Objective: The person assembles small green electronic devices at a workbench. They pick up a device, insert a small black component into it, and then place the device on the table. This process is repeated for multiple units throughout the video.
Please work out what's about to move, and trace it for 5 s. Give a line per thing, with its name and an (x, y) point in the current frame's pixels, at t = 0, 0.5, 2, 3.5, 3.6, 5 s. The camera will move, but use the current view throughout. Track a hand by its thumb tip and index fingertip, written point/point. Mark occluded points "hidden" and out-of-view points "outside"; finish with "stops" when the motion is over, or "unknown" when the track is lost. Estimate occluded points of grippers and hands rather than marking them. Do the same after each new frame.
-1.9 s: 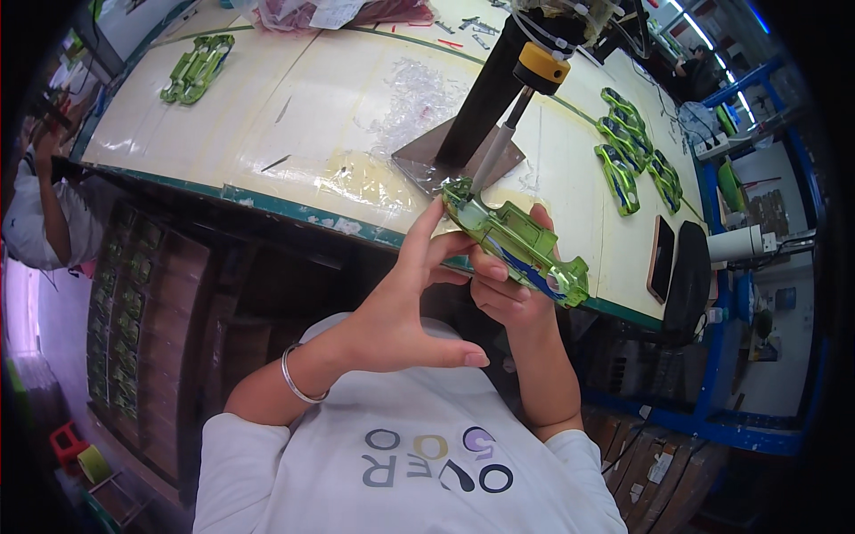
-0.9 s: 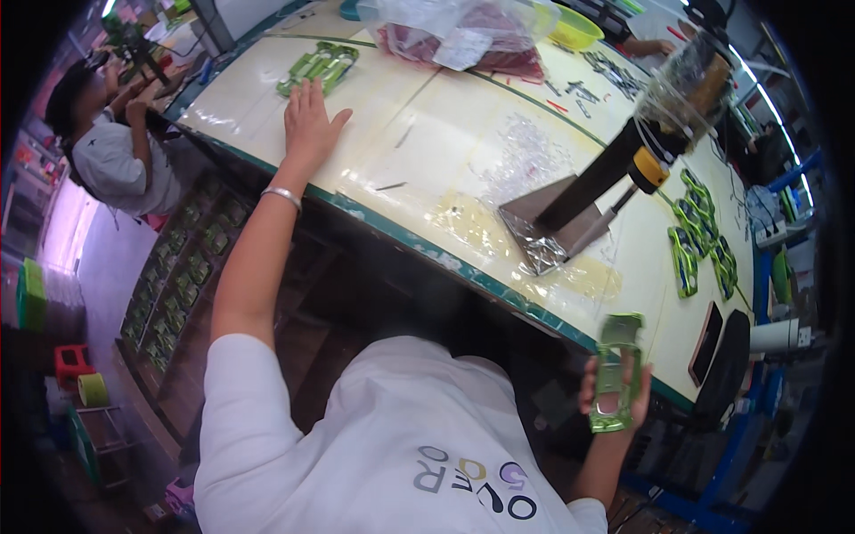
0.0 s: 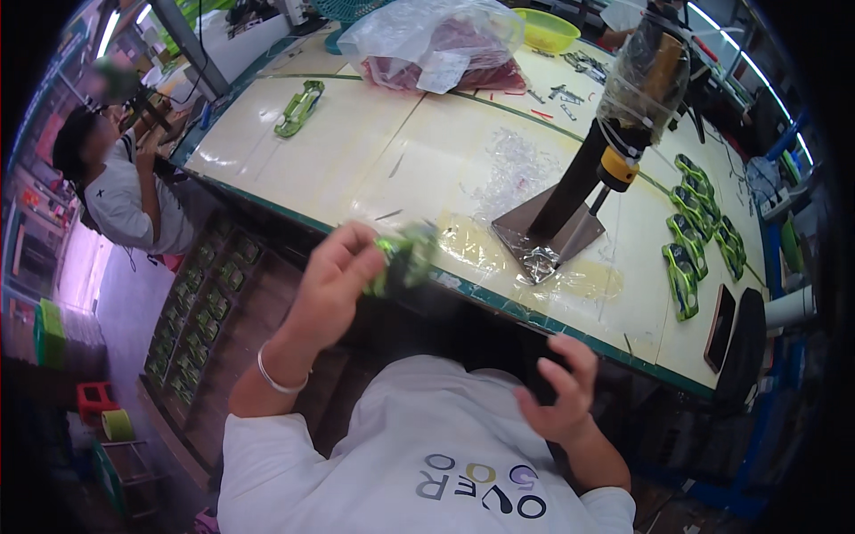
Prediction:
green toy car shell: (398, 259) (524, 364) (565, 350) (525, 349) (525, 348) (512, 363)
left hand: (381, 250)/(385, 249) (447, 198)/(455, 190) (504, 343)/(518, 320) (494, 330)/(507, 333) (490, 327)/(505, 331) (488, 333)/(502, 339)
right hand: (527, 377)/(553, 352) (488, 388)/(528, 336) (515, 376)/(558, 317) (495, 378)/(529, 327) (507, 372)/(538, 323) (616, 285)/(620, 286)

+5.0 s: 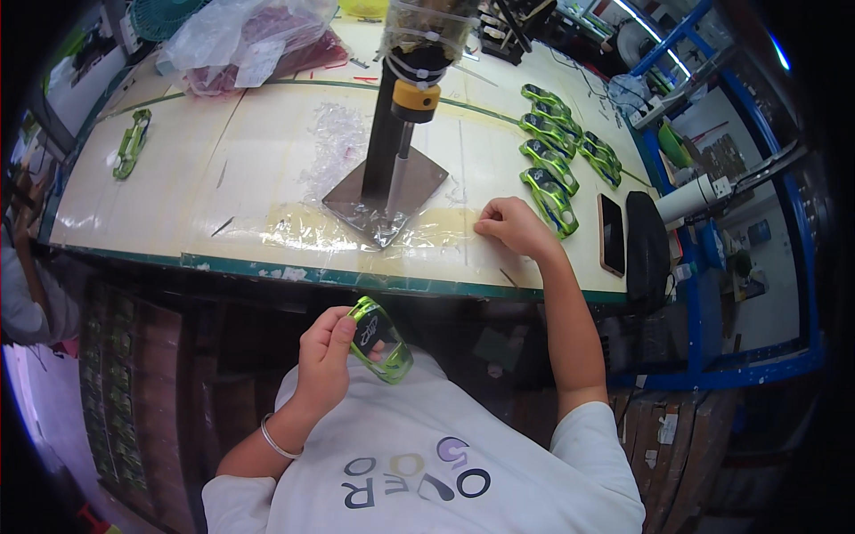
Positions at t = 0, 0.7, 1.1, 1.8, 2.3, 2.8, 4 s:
green toy car shell: (378, 340) (407, 342) (406, 351) (398, 331) (422, 296) (427, 277) (434, 263)
left hand: (349, 316)/(369, 317) (399, 335)/(408, 322) (402, 346)/(406, 336) (392, 339)/(382, 285) (400, 316)/(393, 240) (417, 309)/(388, 218) (416, 347)/(366, 235)
right hand: (481, 227)/(487, 226) (433, 321)/(433, 315) (431, 342)/(435, 330) (388, 373)/(389, 328) (446, 258)/(400, 244) (456, 236)/(385, 237) (446, 225)/(400, 242)

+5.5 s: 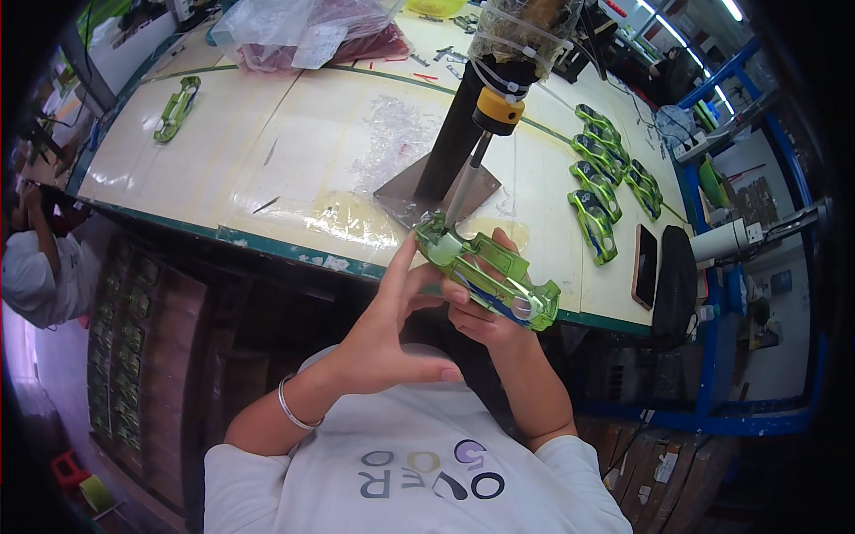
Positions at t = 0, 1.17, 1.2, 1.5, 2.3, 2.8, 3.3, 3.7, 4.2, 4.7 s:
green toy car shell: (593, 226) (593, 226) (593, 226) (593, 226) (593, 226) (601, 190) (593, 158) (598, 134) (608, 123) (608, 123)
green toy car shell: (486, 271) (484, 285) (484, 285) (485, 288) (578, 256) (586, 205) (583, 174) (587, 149) (608, 133) (608, 133)
green toy car shell: (596, 191) (596, 191) (596, 191) (596, 191) (596, 191) (611, 181) (605, 155) (608, 136) (607, 116) (607, 116)
green toy car shell: (597, 158) (597, 158) (597, 158) (597, 158) (597, 158) (597, 158) (603, 138) (607, 121) (608, 106) (608, 106)
green toy car shell: (605, 140) (605, 140) (605, 140) (605, 140) (605, 140) (605, 140) (608, 132) (612, 118) (613, 102) (613, 102)
green toy car shell: (597, 121) (597, 121) (597, 121) (597, 121) (597, 121) (597, 121) (602, 115) (609, 103) (611, 92) (611, 92)
green toy car shell: (641, 194) (641, 194) (641, 194) (641, 194) (641, 194) (641, 194) (641, 194) (641, 194) (641, 194) (604, 181)
green toy car shell: (647, 180) (647, 180) (647, 180) (647, 180) (647, 180) (647, 180) (647, 180) (647, 180) (647, 180) (601, 155)
left hand: (460, 376)/(415, 231) (472, 324)/(443, 226) (473, 324)/(443, 226) (475, 320)/(446, 225) (337, 219)/(310, 186) (336, 203)/(319, 195) (315, 212)/(303, 202) (306, 218)/(297, 205) (300, 222)/(291, 209) (298, 222)/(289, 209)
right hand: (499, 233)/(454, 242) (506, 243)/(470, 226) (505, 244)/(470, 227) (500, 247)/(468, 232) (571, 274)/(585, 248) (577, 215)/(588, 196) (574, 183)/(587, 162) (578, 155)/(589, 138) (612, 149)/(627, 148) (572, 151)/(589, 139)

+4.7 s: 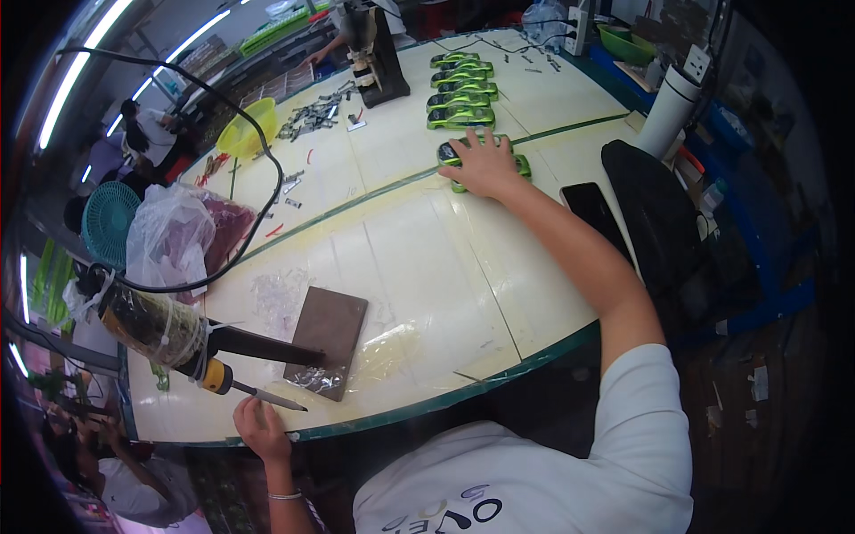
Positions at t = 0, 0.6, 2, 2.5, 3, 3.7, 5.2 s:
green toy car shell: (160, 374) (160, 374) (152, 376) (292, 494) (380, 471) (383, 473) (349, 485)
green toy car shell: (494, 172) (488, 140) hidden (483, 146) stops
green toy car shell: (470, 151) (467, 117) hidden (474, 138) stops
left hand: (268, 409)/(258, 402) (272, 403)/(264, 399) (174, 378)/(172, 380) (274, 467)/(291, 477) (272, 377)/(269, 377) (268, 388)/(268, 386) (348, 492)/(333, 479)
right hand: (446, 169)/(458, 137) (437, 152)/(453, 121) (487, 233)/(497, 207) (343, 495)/(309, 462) (394, 493)/(388, 443) (397, 496)/(392, 446) (395, 482)/(363, 449)

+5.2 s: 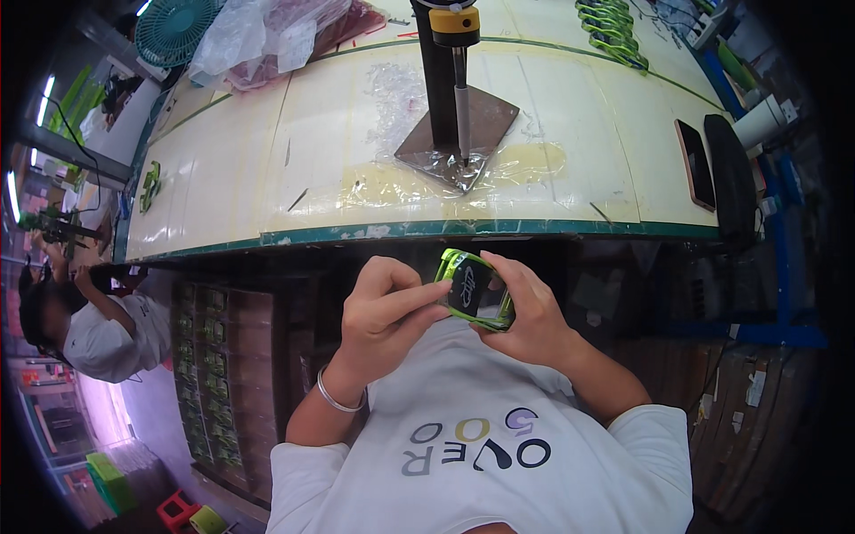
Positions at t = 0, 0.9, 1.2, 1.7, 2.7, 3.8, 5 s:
green toy car shell: (474, 290) (460, 301) (460, 306) (458, 312) (467, 305) (455, 286) (491, 220)
left hand: (444, 316)/(445, 284) (413, 283)/(438, 279) (418, 290)/(439, 288) (428, 295)/(447, 291) (452, 306)/(468, 294) (451, 304)/(452, 272) (482, 257)/(452, 168)
right hand: (485, 322)/(485, 255) (537, 192)/(543, 171) (542, 128)/(548, 132) (580, 134)/(582, 134) (497, 280)/(500, 275) (447, 329)/(451, 275) (504, 183)/(475, 166)

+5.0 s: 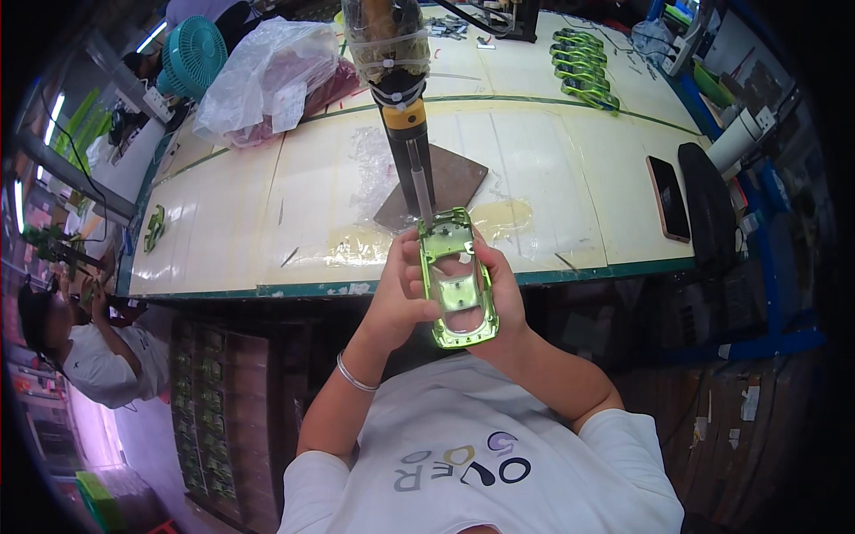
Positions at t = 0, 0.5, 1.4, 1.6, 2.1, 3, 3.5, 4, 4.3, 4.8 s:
green toy car shell: (457, 278) (464, 275) (467, 278) (470, 274) (475, 260) (477, 259) (502, 283) (594, 156) (594, 126) (597, 130)
left hand: (445, 312)/(425, 229) (449, 299)/(433, 226) (458, 305)/(425, 231) (453, 325)/(415, 241) (465, 365)/(407, 243) (475, 366)/(408, 241) (450, 347)/(425, 276) (341, 283)/(340, 274) (291, 254)/(284, 247) (170, 240)/(154, 238)
right hand: (468, 244)/(444, 228) (481, 237)/(431, 238) (493, 238)/(451, 233) (487, 235)/(445, 249) (491, 219)/(447, 243) (496, 215)/(445, 236) (527, 248)/(479, 260) (596, 170)/(599, 145) (603, 140)/(611, 118) (594, 203)/(597, 180)

